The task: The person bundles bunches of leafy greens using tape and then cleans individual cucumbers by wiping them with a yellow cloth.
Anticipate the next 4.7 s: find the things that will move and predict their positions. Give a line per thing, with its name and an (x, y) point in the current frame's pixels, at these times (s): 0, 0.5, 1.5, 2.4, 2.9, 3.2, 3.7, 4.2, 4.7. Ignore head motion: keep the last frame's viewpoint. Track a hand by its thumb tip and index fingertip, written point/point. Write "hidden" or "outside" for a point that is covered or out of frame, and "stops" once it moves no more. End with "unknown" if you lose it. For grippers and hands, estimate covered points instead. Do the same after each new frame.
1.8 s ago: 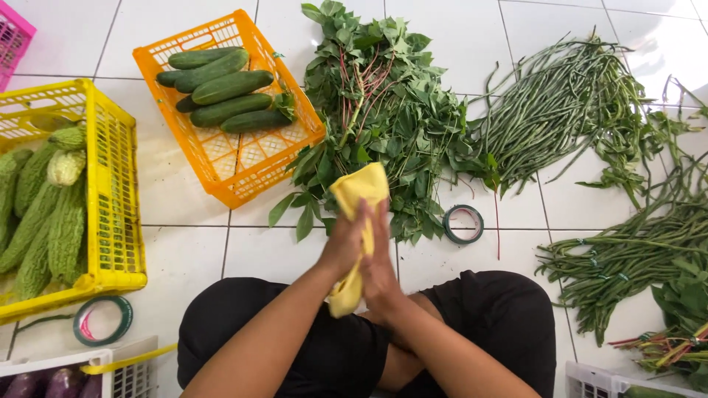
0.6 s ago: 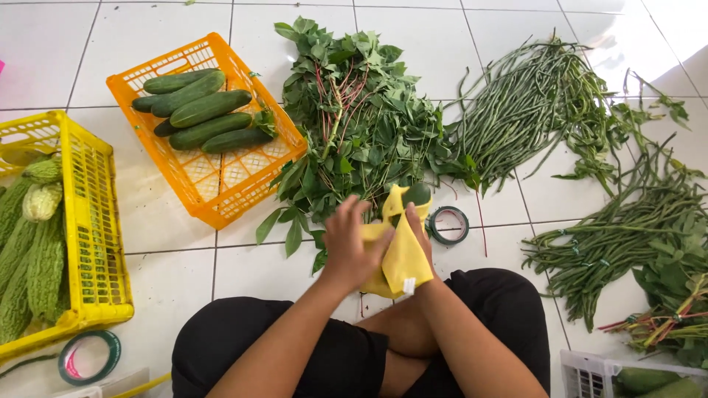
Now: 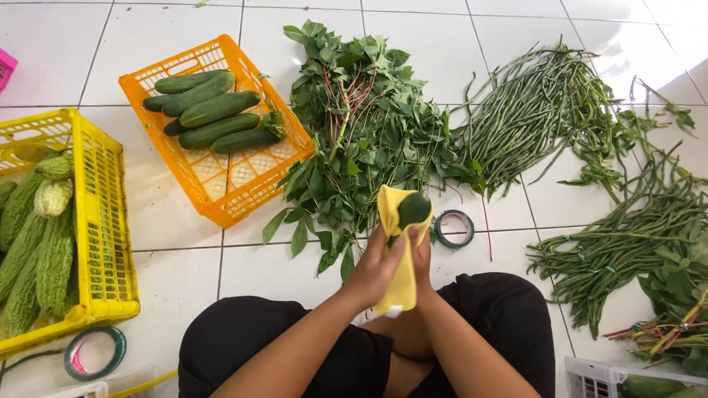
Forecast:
yellow cloth: (398, 254) (391, 249) (402, 229) (425, 223) (421, 225) (425, 228) (440, 225) (435, 215) (364, 242)
green cucumber: (409, 219) (404, 214) (386, 218) (408, 256) (445, 212) (439, 220) (409, 244) (398, 221) (325, 207)
left hand: (408, 234)/(395, 217) (396, 229)/(380, 241) (404, 234)/(390, 233) (413, 283)/(411, 226) (395, 249)/(399, 230) (401, 265)/(411, 242) (419, 266)/(409, 234) (402, 237)/(385, 205) (313, 203)/(340, 206)
right hand: (414, 228)/(406, 213) (420, 222)/(391, 227) (423, 221)/(401, 215) (449, 211)/(427, 207) (441, 221)/(449, 215) (419, 222)/(451, 207) (469, 208)/(457, 210) (468, 194)/(458, 197) (387, 241)/(380, 253)

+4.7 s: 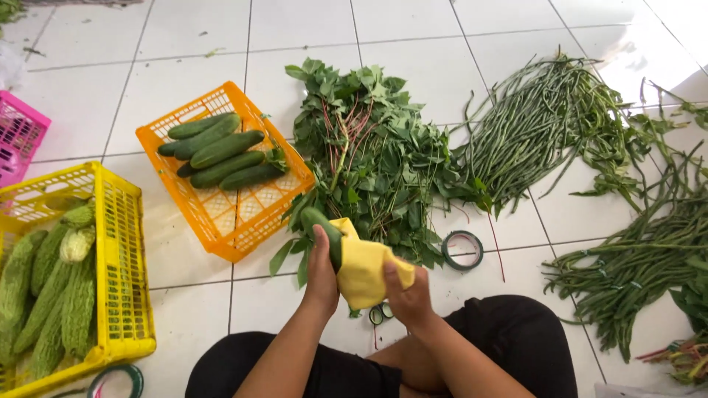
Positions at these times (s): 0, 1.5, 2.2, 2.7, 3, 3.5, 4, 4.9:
yellow cloth: (365, 269) (407, 267) (405, 265) (391, 254) (426, 272) (393, 268) (396, 252) (385, 258)
green cucumber: (326, 234) (389, 281) (390, 285) (388, 293) (407, 299) (385, 289) (386, 282) (383, 287)
left hand: (313, 232)/(342, 232) (412, 306)/(398, 283) (405, 312)/(389, 279) (405, 315)/(399, 296) (427, 338)/(418, 304) (382, 316)/(375, 286) (400, 314)/(394, 279) (393, 302)/(369, 266)
right hand: (388, 267)/(382, 279) (408, 243)/(411, 242) (401, 239)/(411, 252) (399, 261)/(413, 226) (447, 240)/(420, 241) (394, 246)/(397, 248) (411, 241)/(412, 239) (382, 244)/(394, 246)

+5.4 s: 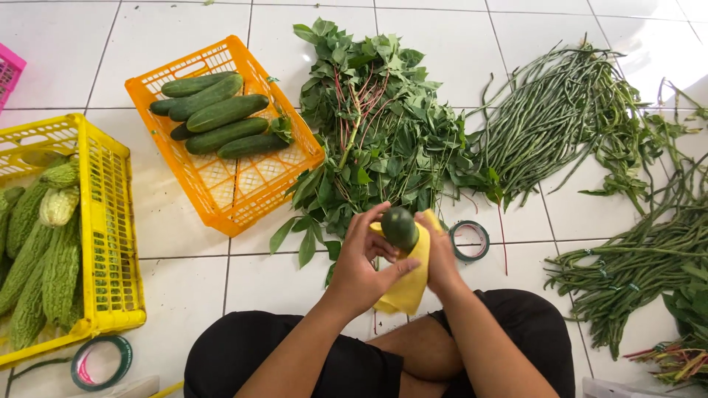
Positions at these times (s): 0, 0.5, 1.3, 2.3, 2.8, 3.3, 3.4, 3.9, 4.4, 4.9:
yellow cloth: (409, 272) (382, 306) (412, 230) (356, 209) (370, 216) (366, 219) (368, 213) (428, 240) (403, 232) (416, 246)
green cucumber: (400, 230) (367, 235) (396, 265) (355, 266) (363, 269) (360, 271) (363, 268) (377, 275) (390, 281) (404, 287)
left hand: (419, 263)/(385, 204) (387, 218)/(367, 207) (421, 285)/(403, 255) (354, 210)/(362, 221) (366, 216)/(365, 223) (361, 218)/(363, 224) (362, 219)/(368, 222) (428, 291)/(418, 280) (409, 279)/(398, 252) (413, 305)/(408, 280)
right hand: (419, 209)/(416, 225) (433, 232)/(411, 222) (458, 235)/(445, 195) (400, 373)/(415, 392) unknown

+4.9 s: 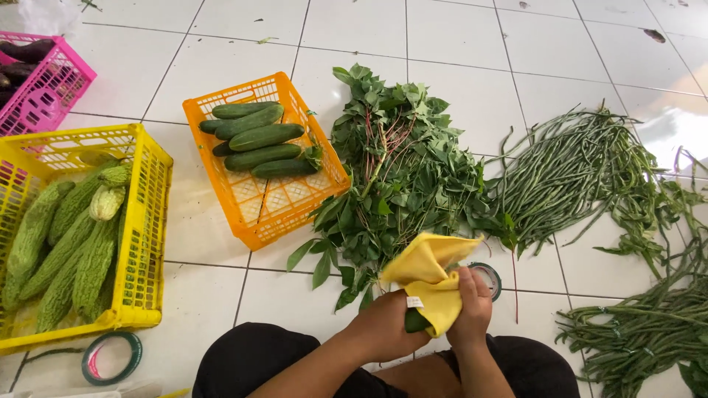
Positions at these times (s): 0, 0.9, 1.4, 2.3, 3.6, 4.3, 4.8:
yellow cloth: (431, 279) (427, 291) (389, 332) (455, 276) (435, 266) (415, 249) (419, 253)
green cucumber: (417, 317) (408, 270) (400, 271) (373, 254) (415, 310) (395, 314) hidden
left hand: (426, 335)/(421, 310) (397, 258)/(397, 247) (423, 293)/(402, 280) (394, 265)/(381, 244) (439, 339)/(428, 305) (409, 279)/(411, 283) (412, 282)/(412, 277)
right hand: (469, 276)/(453, 279) (461, 255)/(442, 256) (430, 266)/(405, 267) (490, 260)/(453, 249) (464, 270)/(450, 257) (412, 284)/(417, 256) (423, 273)/(440, 246)

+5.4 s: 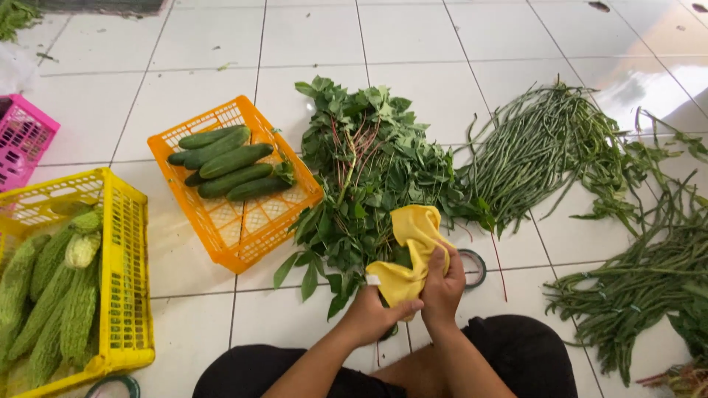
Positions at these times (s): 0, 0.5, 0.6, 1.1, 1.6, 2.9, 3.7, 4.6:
yellow cloth: (412, 256) (405, 262) (405, 265) (416, 276) (432, 328) (435, 360) (423, 356) (459, 331)
green cucumber: hidden (389, 318) (387, 314) (398, 314) (386, 335) outside (395, 316) (405, 339)
left hand: (415, 309)/(407, 298) (422, 327)/(411, 293) (420, 325)/(407, 294) (419, 327)/(406, 280) (358, 310)/(382, 312) (415, 383)/(420, 366) (357, 361)/(383, 334) (405, 367)/(394, 341)
right hand: (440, 255)/(431, 247) (420, 267)/(423, 247) (423, 264)/(422, 251) (437, 275)/(442, 253) (461, 286)/(461, 300) (468, 321)/(455, 337) (451, 309)/(440, 309) (501, 316)/(465, 298)

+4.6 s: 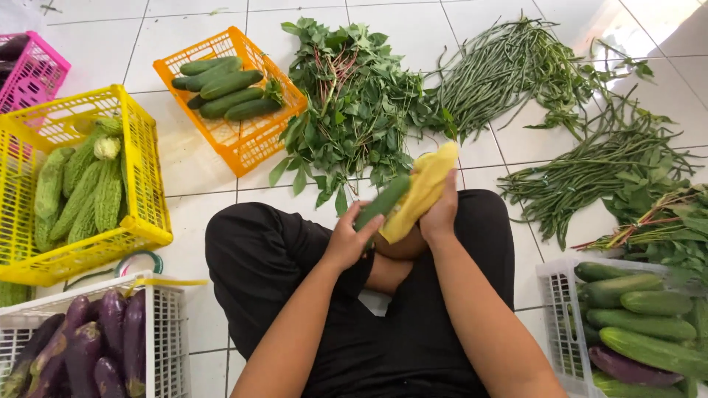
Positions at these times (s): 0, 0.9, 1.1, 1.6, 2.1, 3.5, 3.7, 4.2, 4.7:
yellow cloth: (423, 190) (370, 201) (352, 190) (368, 185) (387, 189) (391, 181) (382, 185) (384, 192) (381, 213)
green cucumber: (383, 202) (364, 222) (359, 227) (363, 221) (369, 225) (373, 216) (378, 216) (380, 254) (376, 266)
left hand: (382, 218)/(375, 209) (380, 216)/(373, 208) (358, 201)/(352, 198) (387, 215)/(371, 201) (385, 227)/(378, 214) (391, 228)/(376, 203) (391, 228)/(378, 197) (391, 229)/(384, 207) (408, 243)/(389, 213)
right hand: (452, 171)/(427, 168) (403, 179)/(406, 153) (385, 181)/(396, 169) (406, 185)/(393, 184) (412, 173)/(408, 175) (417, 177)/(414, 176) (403, 188)/(389, 191) (422, 195)/(400, 204) (392, 189)/(400, 204)

